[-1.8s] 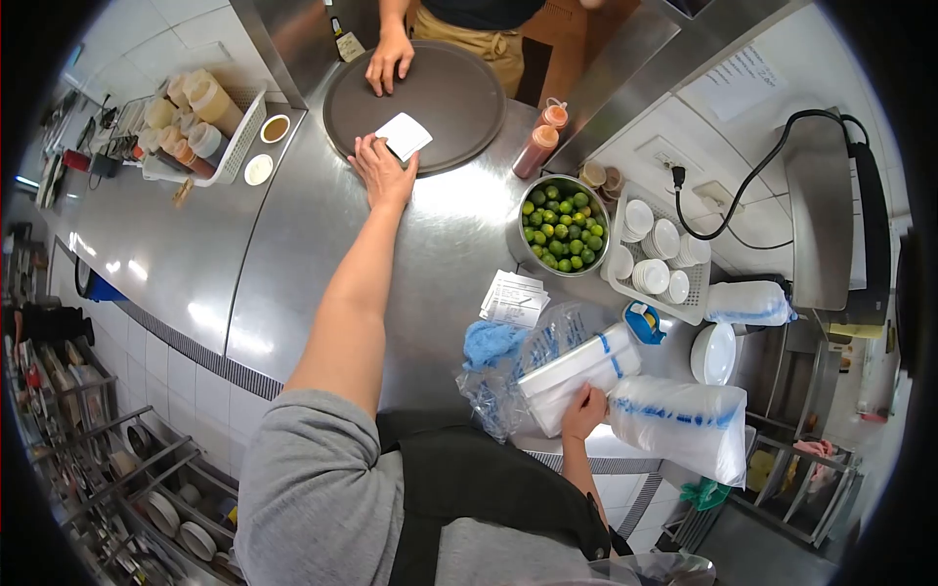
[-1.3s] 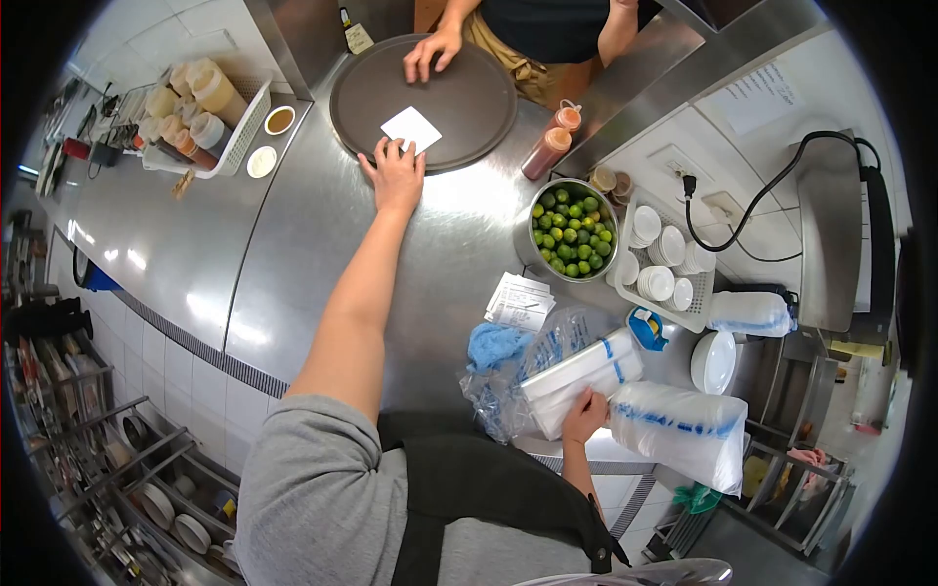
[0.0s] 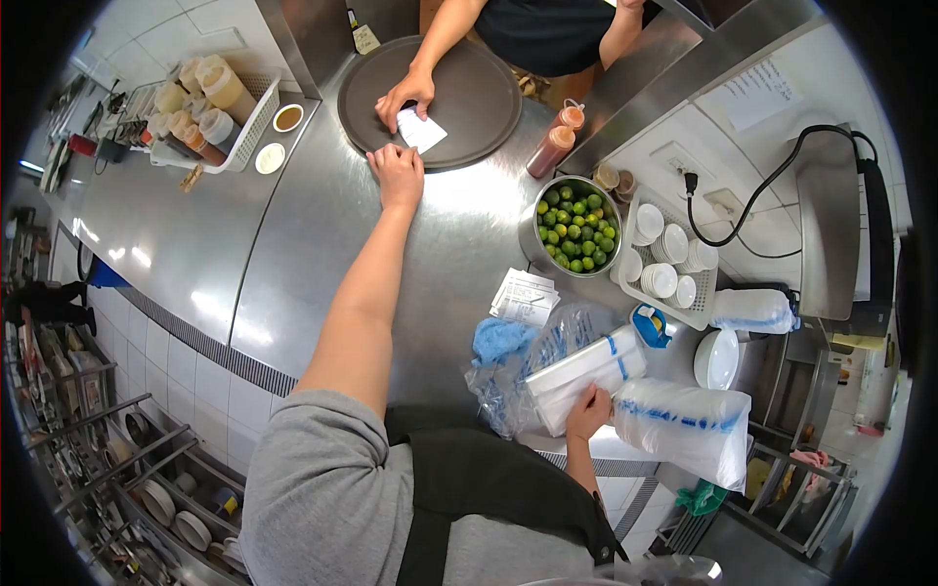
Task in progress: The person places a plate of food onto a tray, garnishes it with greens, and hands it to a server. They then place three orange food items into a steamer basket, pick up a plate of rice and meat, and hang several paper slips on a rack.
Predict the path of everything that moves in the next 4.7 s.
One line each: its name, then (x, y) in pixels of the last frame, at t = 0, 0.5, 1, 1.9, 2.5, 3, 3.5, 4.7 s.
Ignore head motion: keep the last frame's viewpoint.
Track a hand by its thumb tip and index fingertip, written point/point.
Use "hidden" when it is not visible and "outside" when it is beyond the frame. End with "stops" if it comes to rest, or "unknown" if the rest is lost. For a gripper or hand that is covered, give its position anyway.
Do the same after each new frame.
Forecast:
left hand: (419, 157)/(416, 150) (442, 179)/(414, 142) (448, 246)/(438, 220) (446, 250)/(436, 224) (446, 252)/(437, 226) (446, 264)/(421, 230) (444, 271)/(420, 239) (442, 359)/(425, 335)

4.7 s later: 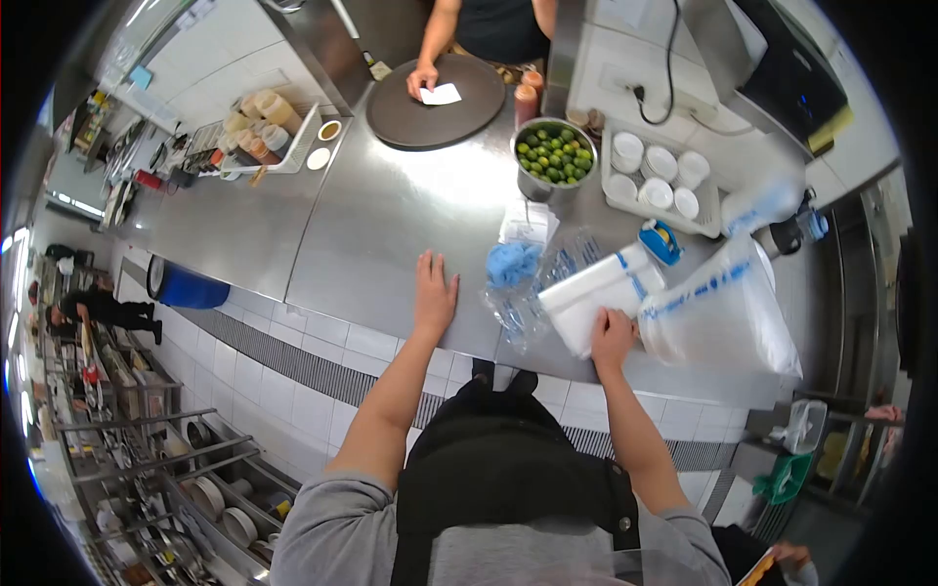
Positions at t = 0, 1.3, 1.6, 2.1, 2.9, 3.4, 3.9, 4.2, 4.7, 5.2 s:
rectangular white plate of fried food: hidden (735, 373) (735, 373) (735, 373) (735, 373) (734, 362) (719, 398) (657, 431) (453, 381) (307, 270)
left hand: (456, 278)/(439, 256) (470, 260)/(474, 253) (458, 259)/(463, 256) (451, 289)/(461, 263) (671, 423)/(686, 420) (713, 367)/(713, 357) (691, 408)/(698, 394) (617, 429)/(622, 418) (394, 400)/(408, 385) (275, 291)/(279, 287)
right hand: (602, 310)/(604, 323) (557, 266)/(571, 269) (590, 321)/(611, 316) (598, 331)/(623, 330) (778, 357)/(773, 363) (772, 347)/(760, 350) (762, 389)/(754, 390) (715, 427)/(706, 428) (515, 354)/(524, 356) (321, 228)/(345, 234)

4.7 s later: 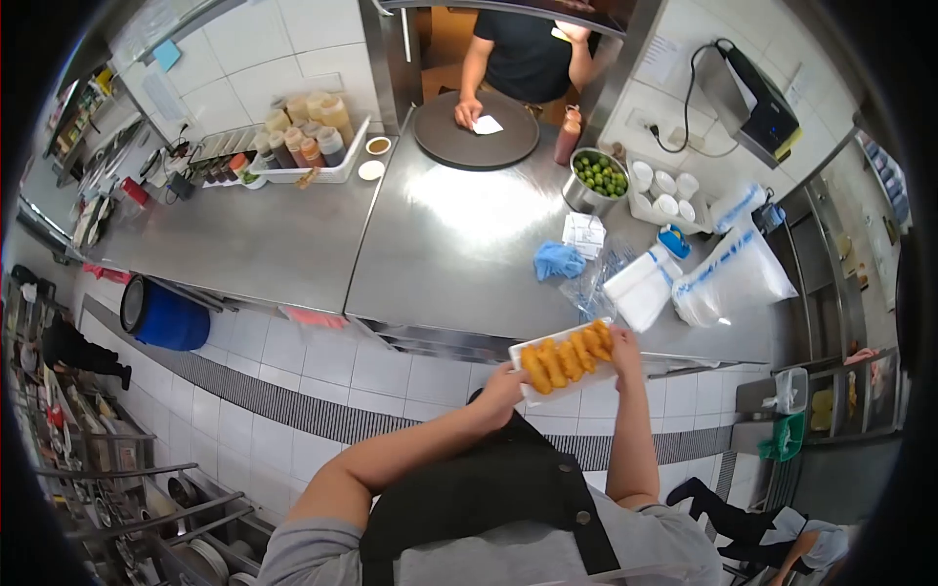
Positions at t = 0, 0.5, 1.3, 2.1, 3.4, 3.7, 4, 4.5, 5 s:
rectangular white plate of fried food: (564, 359) (393, 273) (297, 230) (290, 212) stops
left hand: (533, 376)/(536, 364) (351, 293)/(354, 290) (258, 221)/(261, 225) (242, 179)/(242, 177) (236, 172)/(235, 171) (243, 181)/(245, 179) (245, 164)/(246, 165) stops
right hand: (612, 325)/(610, 332) (417, 223)/(432, 235) (316, 204)/(332, 218) (319, 217)/(325, 216) (311, 221)/(316, 215) stops

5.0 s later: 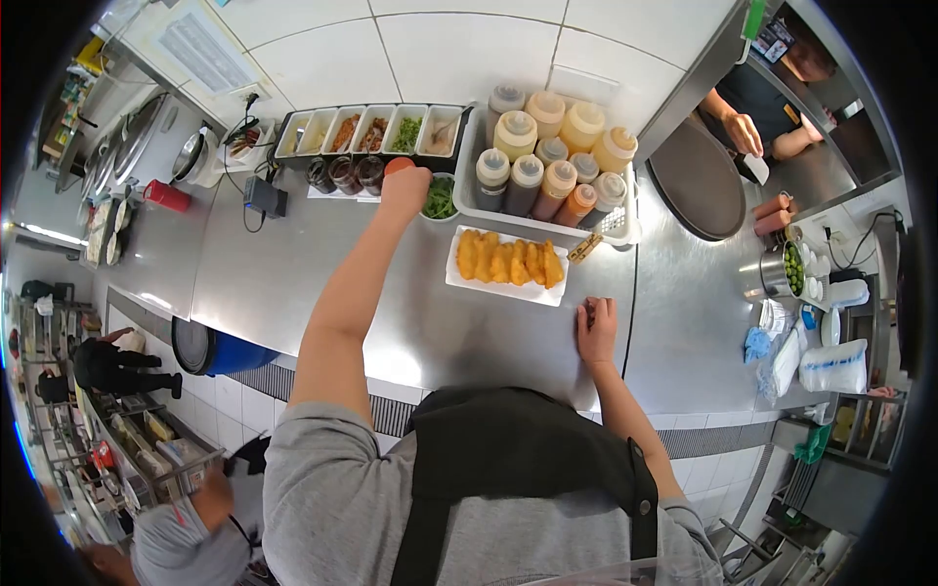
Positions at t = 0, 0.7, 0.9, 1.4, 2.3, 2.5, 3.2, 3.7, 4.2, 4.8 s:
rectangular white plate of fried food: (507, 264) (507, 264) (507, 264) (507, 264) (506, 263) (504, 264) (601, 323) (701, 306) (720, 248) (726, 198)
green herb sprig: hidden (425, 173) (423, 191) (508, 242) (506, 260) (509, 261) (606, 325) (705, 304) (722, 243) (729, 192)
left hand: (421, 187)/(426, 183) (409, 172)/(404, 168) (400, 194)/(393, 191) (487, 249)/(489, 244) (447, 225)/(458, 235) (452, 223)/(462, 239) (578, 305)/(568, 303) (689, 282)/(685, 287) (713, 235)/(709, 237) (737, 216)/(717, 205)
right hand: (584, 308)/(591, 302) (584, 311)/(591, 304) (585, 310)/(593, 303) (585, 311)/(592, 304) (576, 261)/(572, 264) (566, 259)/(564, 263) (646, 321)/(651, 315) (738, 304)/(732, 297) (746, 231)/(743, 229) (731, 162)/(729, 166)

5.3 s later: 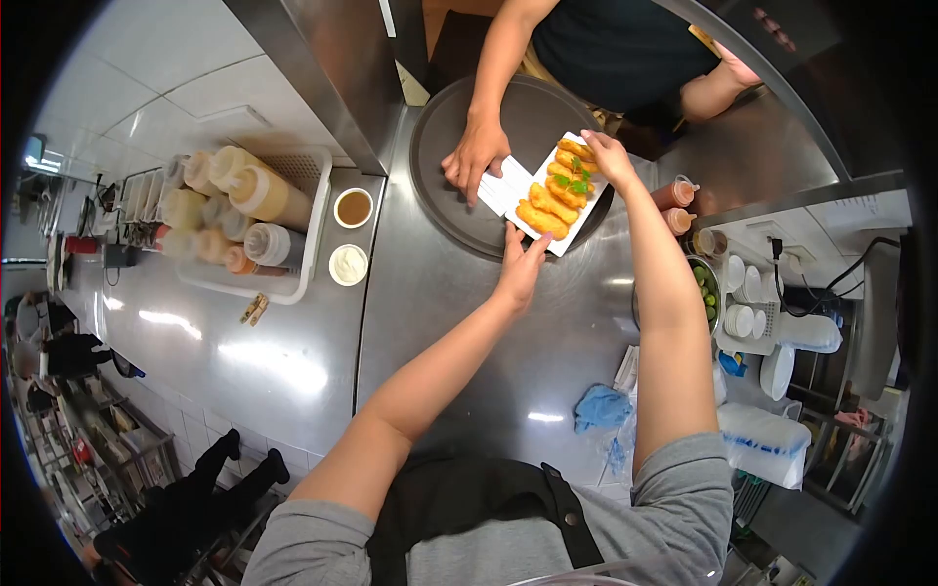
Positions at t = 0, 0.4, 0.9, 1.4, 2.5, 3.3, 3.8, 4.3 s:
blue cloth: (602, 409) (602, 409) (602, 409) (602, 409) (595, 405) (491, 431) (459, 418) (469, 405)
left hand: (547, 234)/(518, 217) (446, 343)/(449, 341) (462, 449)/(484, 432) (474, 449)/(484, 420) (383, 401)/(384, 394) (490, 476)/(496, 464) (444, 454)/(446, 435) (438, 467)/(442, 445)
right hand: (582, 132)/(587, 133) (576, 310)/(606, 294) (489, 387)/(509, 359) (501, 384)/(516, 367) (595, 440)/(616, 427) (511, 488)/(518, 484) (453, 492)/(462, 487) (474, 453)/(467, 451)

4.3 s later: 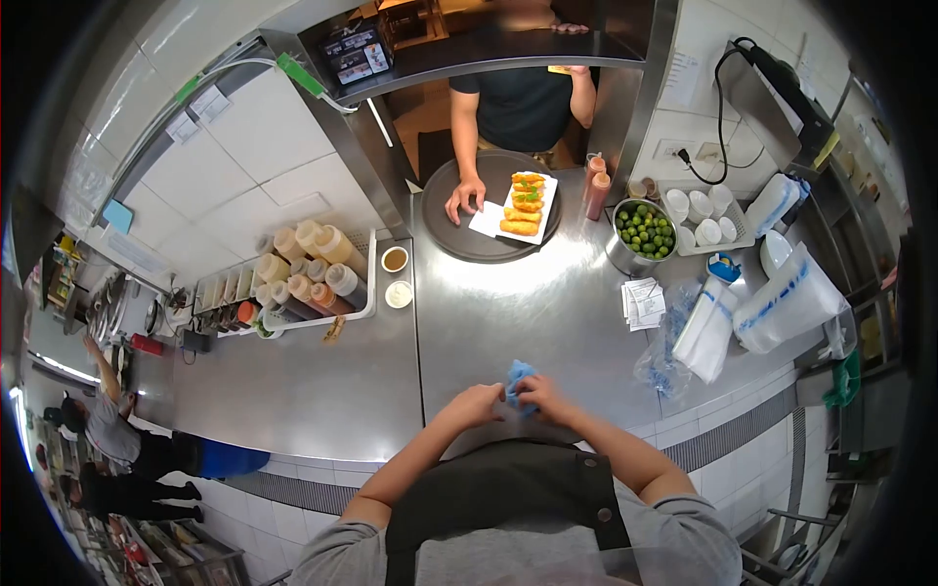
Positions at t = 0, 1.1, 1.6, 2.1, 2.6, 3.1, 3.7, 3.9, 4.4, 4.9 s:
blue cloth: (519, 385) (605, 349) (605, 349) (605, 347) (610, 350) (611, 357) stops
printed order slip: hidden hidden (820, 86) (814, 80) (833, 116) (657, 255) (651, 361) (632, 374) (526, 311) (406, 350)
printed order slip: hidden hidden (820, 86) (814, 80) (824, 118) (651, 309) (634, 310) (601, 325) (424, 432) (403, 527)
left hand: (501, 420)/(499, 399) (538, 437)/(538, 426) (622, 387)/(621, 359) (615, 370)/(616, 358) (626, 379)/(620, 347) (612, 294)/(668, 313) (617, 277)/(621, 282) (592, 294)/(597, 308) (401, 422)/(416, 424) (381, 524)/(393, 522)
right hand: (532, 410)/(524, 405) (522, 339)/(504, 302) (831, 86)/(828, 70) (822, 82)/(829, 72) (829, 130)/(848, 102) (687, 318)/(690, 273) (673, 364)/(665, 344) (656, 385)/(644, 380) (543, 311)/(515, 282) (400, 341)/(392, 346)

